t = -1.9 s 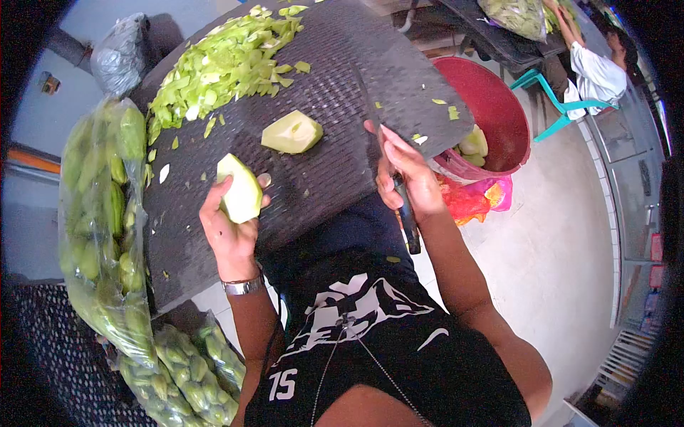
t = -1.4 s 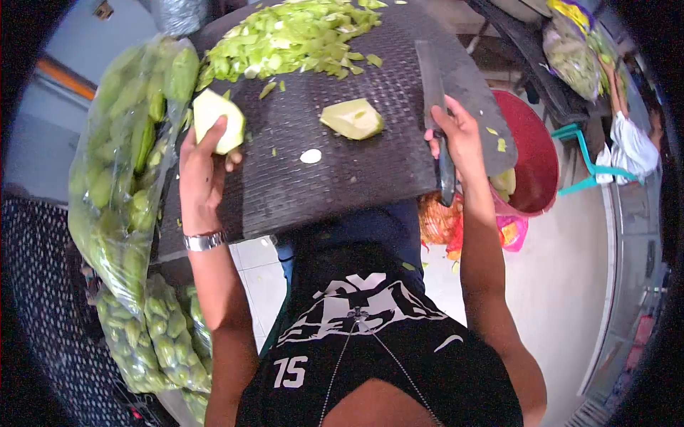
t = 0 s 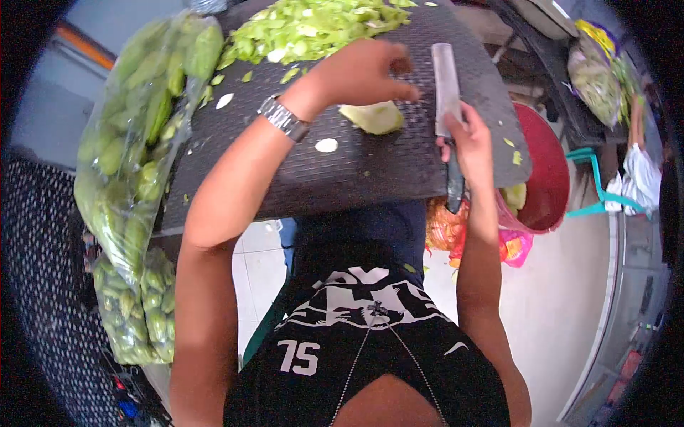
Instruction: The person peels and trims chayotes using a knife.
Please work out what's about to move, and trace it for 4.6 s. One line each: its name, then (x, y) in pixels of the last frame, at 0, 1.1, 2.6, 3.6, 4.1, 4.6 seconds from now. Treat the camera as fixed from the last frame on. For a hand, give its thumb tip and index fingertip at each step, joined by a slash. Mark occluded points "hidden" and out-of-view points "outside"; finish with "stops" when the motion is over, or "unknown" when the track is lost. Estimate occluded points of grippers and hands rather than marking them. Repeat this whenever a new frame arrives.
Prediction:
large knife with black handle: (449, 120) (308, 153) (279, 157) (297, 141) (306, 132) (366, 137)
peeled chayote half: (373, 116) (318, 136) (296, 166) (254, 156) (273, 146) (339, 150)
left hand: (414, 98)/(403, 72) (327, 153)/(321, 129) (315, 176)/(313, 169) (260, 162)/(247, 144) (244, 127)/(262, 125) (337, 143)/(319, 93)
right hand: (447, 115)/(445, 102) (336, 169)/(343, 110) (301, 179)/(292, 135) (348, 23)/(362, 48) (290, 151)/(296, 165) (335, 170)/(339, 169)

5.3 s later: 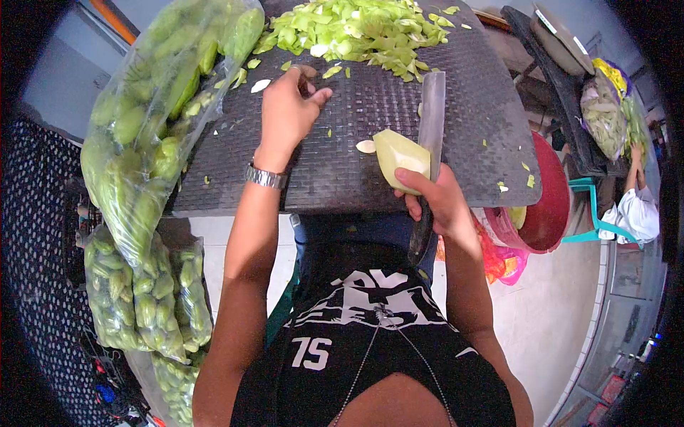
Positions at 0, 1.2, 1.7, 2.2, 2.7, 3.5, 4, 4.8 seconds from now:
large knife with black handle: (431, 149) (450, 161) (449, 162) (450, 161) (388, 138) (386, 197) (384, 194) (379, 195)
peeled chayote half: (402, 160) (425, 168) (424, 168) (424, 168) (365, 161) (330, 138) (329, 139) (337, 145)
left hand: (325, 95)/(311, 73) (273, 117)/(305, 117) (319, 127)/(313, 120) (362, 161)/(354, 118) (341, 135)/(368, 134) (302, 115)/(339, 102) (303, 116)/(334, 106) (314, 123)/(346, 116)
right hand: (399, 171)/(395, 173) (427, 175)/(419, 178) (427, 176)/(421, 176) (427, 175)/(420, 178) (382, 164)/(382, 159) (394, 223)/(399, 177) (394, 222)/(397, 178) (387, 219)/(388, 177)

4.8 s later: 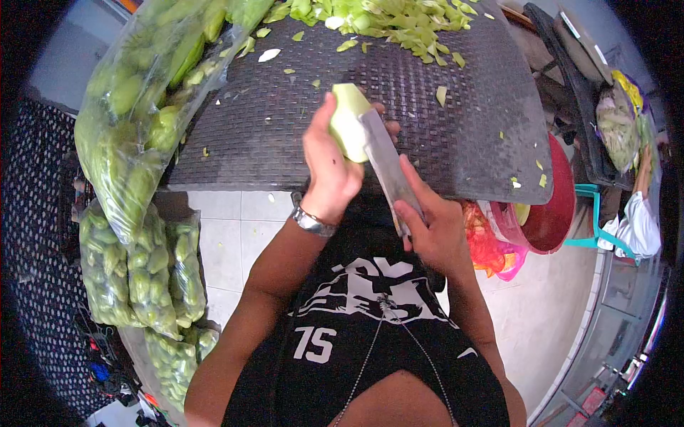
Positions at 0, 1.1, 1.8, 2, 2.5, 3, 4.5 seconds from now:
large knife with black handle: (392, 179) (373, 165) (356, 169) (362, 176) (357, 176) (355, 173) (372, 155)
peeled chayote half: (351, 122) (339, 115) (342, 123) (332, 120) (329, 123) (334, 129) (341, 117)
left hand: (328, 96)/(362, 91) (304, 88)/(340, 81) (298, 100)/(337, 90) (286, 99)/(327, 86) (279, 107)/(318, 87) (277, 114)/(321, 93) (301, 95)/(343, 94)
right hand: (399, 206)/(403, 161) (415, 211)/(390, 170) (403, 223)/(373, 180) (411, 229)/(380, 187) (405, 231)/(379, 186) (405, 228)/(379, 182) (422, 197)/(393, 158)

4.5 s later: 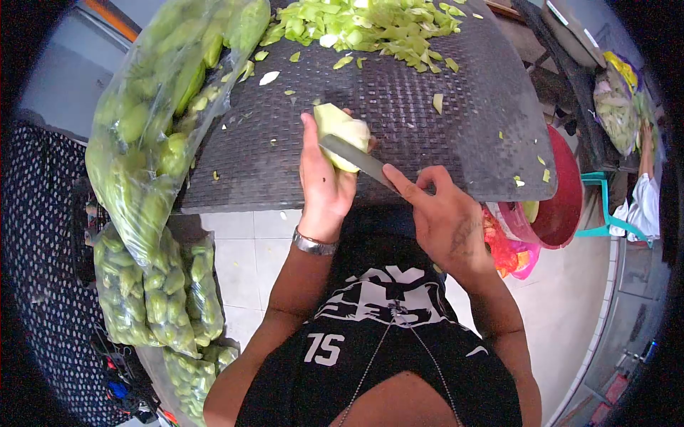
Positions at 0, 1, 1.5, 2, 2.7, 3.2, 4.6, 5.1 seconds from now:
large knife with black handle: (374, 169) (437, 108) (435, 145) (435, 167) (400, 115) (424, 147) (413, 113) (371, 141)
peeled chayote half: (342, 135) (348, 137) (437, 50) hidden hidden hidden hidden hidden
whole green chayote: hidden hidden hidden hidden hidden hidden (345, 120) (374, 153)
left hand: (302, 116)/(342, 113) (338, 128)/(351, 119) (440, 47)/(435, 39) (407, 25)/(424, 29) (229, 99)/(235, 94) (198, 92)/(190, 93) (290, 108)/(338, 99) (389, 194)/(385, 141)
right hand: (425, 204)/(394, 170) (447, 131)/(439, 103) (431, 161)/(430, 154) (442, 170)/(433, 168) (403, 108)/(403, 121) (429, 152)/(426, 155) (402, 139)/(398, 137) (392, 175)/(415, 146)

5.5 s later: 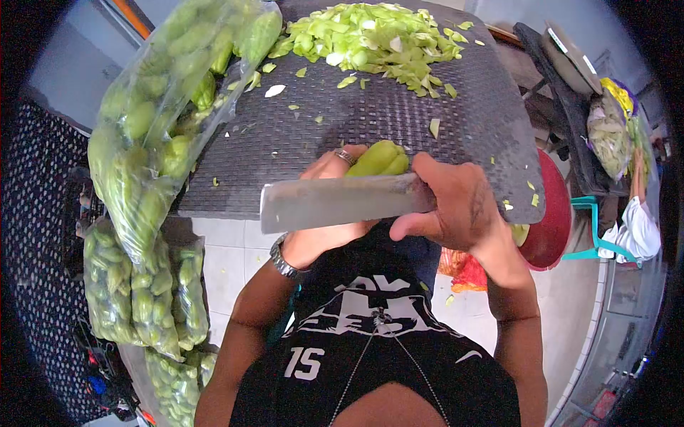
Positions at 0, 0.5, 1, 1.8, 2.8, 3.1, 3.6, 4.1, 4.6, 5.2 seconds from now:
large knife with black handle: (363, 200) (354, 208) (381, 174) (415, 133) (386, 184) (370, 207) (409, 117) (362, 197) (379, 144) (400, 138)
whole green chayote: (378, 163) (377, 161) (343, 157) (374, 169) (368, 185) (377, 184) (363, 183) (372, 178) (359, 174) (361, 175)
left hand: (388, 206)/(375, 156) (390, 192)/(366, 147) (363, 163)/(350, 149) (334, 159)/(380, 135) (392, 197)/(372, 147) (396, 218)/(378, 155) (386, 218)/(380, 160) (368, 224)/(371, 164) (371, 216)/(366, 153) (374, 216)/(361, 147)
right hand: (385, 233)/(429, 184) (382, 239)/(421, 176) (442, 133)/(452, 154) (432, 144)/(418, 189) (406, 207)/(434, 192) (386, 227)/(420, 189) (431, 135)/(444, 153) (391, 197)/(422, 170) (406, 166)/(430, 164) (421, 151)/(445, 166)

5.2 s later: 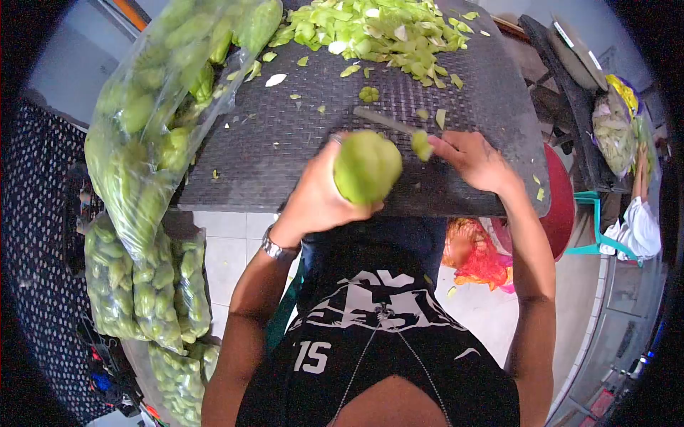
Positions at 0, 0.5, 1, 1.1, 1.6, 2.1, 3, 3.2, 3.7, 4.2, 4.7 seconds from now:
large knife with black handle: (406, 129) (382, 138) (359, 161) (357, 158) (362, 186) (404, 115) (399, 109) (407, 102) (386, 121) (364, 196) (410, 112)
whole green chayote: (367, 168) (335, 149) (369, 150) (376, 165) (380, 163) (364, 160) (357, 147) (349, 144) (360, 145) (368, 157) (366, 165)
left hand: (380, 210)/(366, 139) (358, 171)/(345, 132) (385, 186)/(364, 139) (382, 194)/(374, 145) (402, 190)/(366, 135) (384, 194)/(353, 131) (376, 181)/(349, 134) (372, 150)/(365, 130) (366, 138)/(380, 125) (332, 149)/(379, 137) (350, 131)/(384, 144)
right hand: (428, 143)/(451, 158) (411, 161)/(438, 155) (379, 184)/(420, 156) (380, 181)/(416, 160) (380, 210)/(419, 178) (421, 129)/(445, 139) (417, 121)/(438, 137) (430, 119)/(446, 136) (411, 145)/(434, 151) (393, 222)/(424, 171) (431, 123)/(452, 150)

